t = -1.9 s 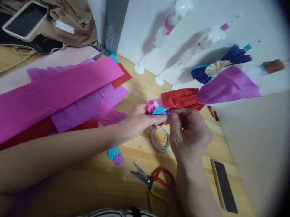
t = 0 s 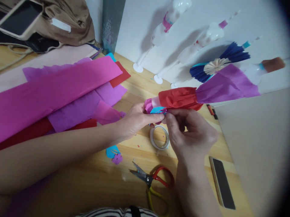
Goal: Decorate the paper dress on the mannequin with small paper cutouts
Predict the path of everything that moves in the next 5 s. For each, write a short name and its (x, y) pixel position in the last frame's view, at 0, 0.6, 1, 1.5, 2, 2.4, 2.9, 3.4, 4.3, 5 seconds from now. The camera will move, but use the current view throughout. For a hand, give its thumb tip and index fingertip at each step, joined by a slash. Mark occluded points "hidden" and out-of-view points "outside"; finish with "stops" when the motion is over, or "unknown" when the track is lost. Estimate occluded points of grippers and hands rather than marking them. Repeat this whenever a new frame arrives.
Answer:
left hand: (173, 118)/(164, 113) (171, 118)/(164, 115) (169, 118)/(163, 114) (166, 120)/(163, 115) (171, 122)/(167, 113) (173, 120)/(165, 115) (164, 122)/(166, 115) (171, 110)/(167, 114) (173, 111)/(166, 115) (169, 110)/(161, 116)
right hand: (167, 114)/(165, 114) (168, 113)/(166, 116) (169, 117)/(169, 114) (164, 118)/(165, 117) (166, 117)/(165, 120) (168, 119)/(166, 121) (163, 117)/(164, 118) (166, 118)/(165, 121) (165, 117)/(163, 121) (164, 117)/(162, 122)

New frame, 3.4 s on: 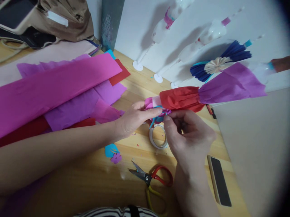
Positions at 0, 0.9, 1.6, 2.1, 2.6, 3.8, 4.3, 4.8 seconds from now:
left hand: (171, 109)/(166, 113) (173, 110)/(166, 114) (169, 109)/(161, 115) (165, 108)/(164, 114) (166, 109)/(162, 114) (167, 109)/(165, 118) unknown
right hand: (165, 117)/(165, 120) (165, 116)/(163, 120) (163, 116)/(161, 121) (166, 117)/(164, 121) (159, 117)/(162, 120) (167, 125)/(165, 123) (159, 120)/(159, 123) (158, 115)/(159, 121)

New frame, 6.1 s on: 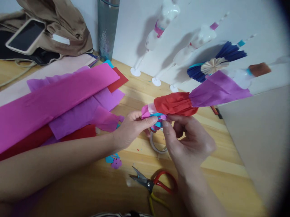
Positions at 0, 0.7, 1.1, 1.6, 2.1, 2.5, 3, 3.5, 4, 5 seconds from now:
left hand: (164, 118)/(161, 124) (163, 119)/(159, 124) (162, 118)/(160, 125) (163, 117)/(159, 124) (156, 109)/(158, 118) (158, 109)/(159, 117) (157, 108)/(161, 120) (163, 116)/(163, 118) (158, 106)/(157, 121) (169, 118)/(162, 115)
right hand: (165, 120)/(165, 120) (162, 124)/(161, 128) (164, 128)/(157, 123) (164, 127)/(156, 120) (162, 126)/(158, 125) (163, 123)/(158, 122) (160, 124)/(159, 124) (162, 133)/(162, 135) (147, 137)/(144, 138) (146, 131)/(147, 140)

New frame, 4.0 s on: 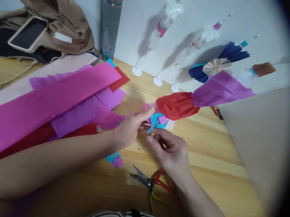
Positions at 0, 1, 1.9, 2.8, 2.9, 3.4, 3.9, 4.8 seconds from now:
mannequin in red and purple paper dress: (190, 101) (190, 101) (190, 101) (190, 99) (189, 98) (186, 95) (178, 99) (175, 101)
purple paper flower cutout with blue leaves: (159, 121) (159, 120) (159, 120) (158, 119) (157, 118) (157, 116) (151, 116) (152, 116)
left hand: (160, 105)/(158, 120) (171, 118)/(164, 114) (160, 107)/(160, 115) (171, 120)/(168, 110) (169, 118)/(165, 111) (169, 122)/(162, 119) (167, 115)/(157, 119) (169, 119)/(156, 122)
right hand: (148, 136)/(145, 137) (148, 130)/(148, 139) (151, 143)/(163, 153) (182, 108)/(177, 96) (181, 105)/(176, 97) (178, 97)/(177, 96) (172, 100)/(168, 98) (168, 101)/(166, 101)

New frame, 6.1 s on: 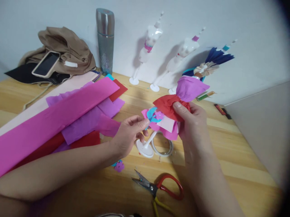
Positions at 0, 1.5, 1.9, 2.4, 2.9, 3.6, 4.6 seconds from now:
mannequin in red and purple paper dress: (177, 102) (177, 105) (177, 105) (175, 106) (176, 105) (174, 107) (173, 107)
purple paper flower cutout with blue leaves: (155, 116) (151, 118) (151, 119) (150, 121) (150, 120) (149, 120) (148, 122)
left hand: (152, 118)/(146, 126) (152, 122)/(149, 123) (150, 122)/(148, 123) (152, 124)/(152, 122) (151, 127)/(151, 122) (157, 126)/(154, 122) (156, 127)/(152, 123)
right hand: (171, 102)/(171, 103) (168, 109)/(173, 107) (168, 109)/(172, 107) (166, 109)/(171, 111) (166, 108)/(172, 112) (164, 111)/(172, 113) (163, 112)/(170, 114)

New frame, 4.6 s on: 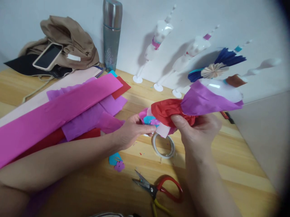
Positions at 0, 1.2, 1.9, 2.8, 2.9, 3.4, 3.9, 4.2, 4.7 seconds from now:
right hand: (169, 113)/(176, 115) (169, 112)/(176, 114) (169, 113)/(176, 116) (172, 124)/(175, 101) (176, 126)/(175, 100) (176, 118)/(172, 110) (205, 123)/(190, 108) (174, 134)/(172, 135) (157, 136)/(162, 142)

